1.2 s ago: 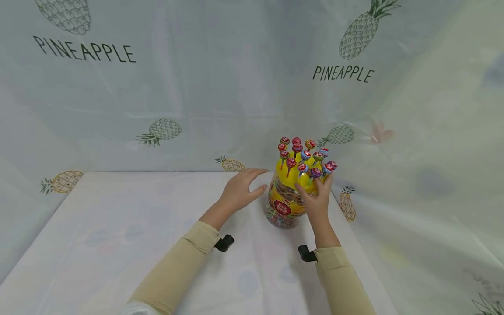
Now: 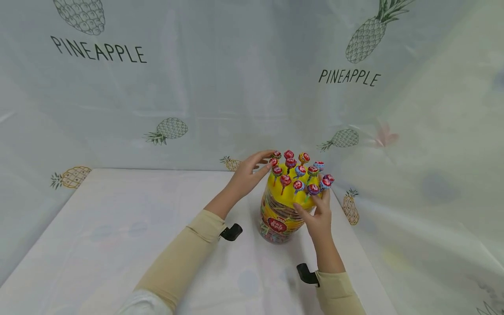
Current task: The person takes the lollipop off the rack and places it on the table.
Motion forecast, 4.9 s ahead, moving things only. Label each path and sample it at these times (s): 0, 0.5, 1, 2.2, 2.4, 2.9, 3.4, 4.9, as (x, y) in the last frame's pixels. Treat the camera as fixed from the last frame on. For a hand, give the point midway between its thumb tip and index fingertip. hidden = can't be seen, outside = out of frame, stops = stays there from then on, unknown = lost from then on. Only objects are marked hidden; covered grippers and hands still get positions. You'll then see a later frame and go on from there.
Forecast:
green lollipop with red stick: (276, 156) (278, 156) (273, 151) (242, 208) (238, 214) (239, 218) stops
left hand: (276, 158) (282, 157) (276, 150) (244, 208) (241, 214) (242, 220) (244, 221) (269, 164)
right hand: (303, 198) (326, 196) (317, 184) stops

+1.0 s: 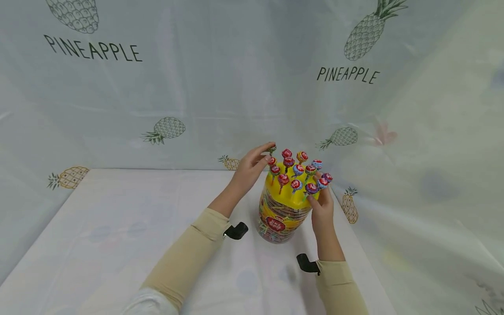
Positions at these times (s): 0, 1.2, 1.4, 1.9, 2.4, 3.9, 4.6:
green lollipop with red stick: (271, 151) (240, 208) (236, 213) (237, 218) stops
left hand: (273, 150) (242, 208) (240, 214) (241, 220) (242, 220) (267, 164) (272, 165)

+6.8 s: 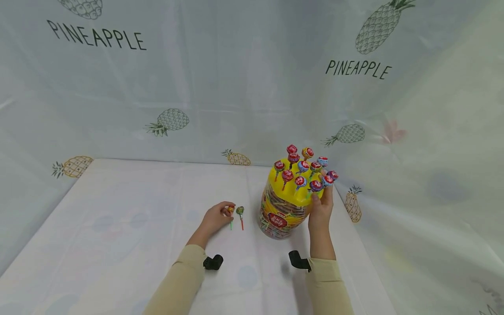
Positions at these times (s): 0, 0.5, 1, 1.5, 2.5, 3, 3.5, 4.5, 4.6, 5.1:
dark red lollipop with yellow stick: (294, 159) (294, 159) (294, 159) (294, 159) (294, 159) (294, 159) (294, 158) (254, 143) (247, 146) (228, 169)
left hand: (234, 214) (234, 214) (233, 214) (231, 209) (273, 160) (293, 158) (299, 158) (255, 140) (247, 144) (228, 167)

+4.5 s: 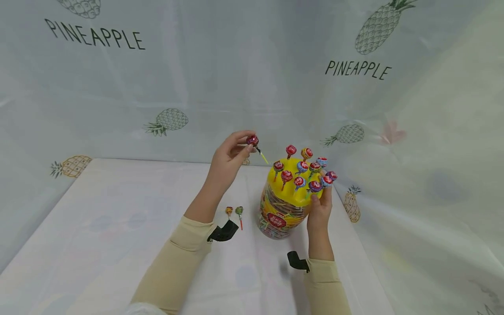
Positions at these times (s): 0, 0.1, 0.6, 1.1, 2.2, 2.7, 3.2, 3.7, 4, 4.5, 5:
dark red lollipop with yellow stick: (254, 144) (247, 146) (228, 170) (215, 195) (218, 212) stops
left hand: (255, 140) (247, 144) (228, 168) (218, 195) (222, 213) (222, 213) (221, 210) (236, 185) (253, 174) (278, 170) (284, 176)

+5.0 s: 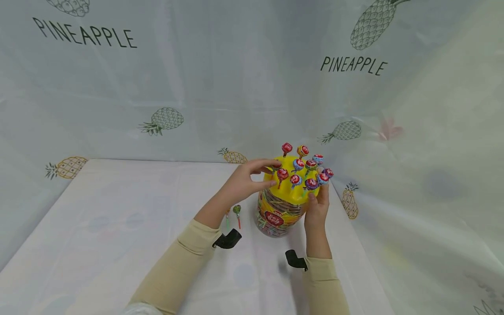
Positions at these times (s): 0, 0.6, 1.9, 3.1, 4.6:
green lollipop with red stick: (275, 166) (266, 159) (208, 207) (207, 213) (206, 213)
left hand: (280, 174) (269, 163) (209, 206) (209, 213) (208, 213)

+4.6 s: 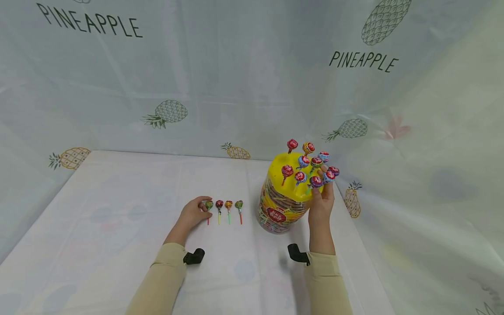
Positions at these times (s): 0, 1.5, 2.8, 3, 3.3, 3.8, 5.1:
blue lollipop: (303, 162) (303, 162) (301, 155) (291, 147) (259, 142) (222, 168) (196, 205)
left hand: (210, 208) (282, 173) (306, 163) (295, 153) (263, 144) (225, 168) (197, 207)

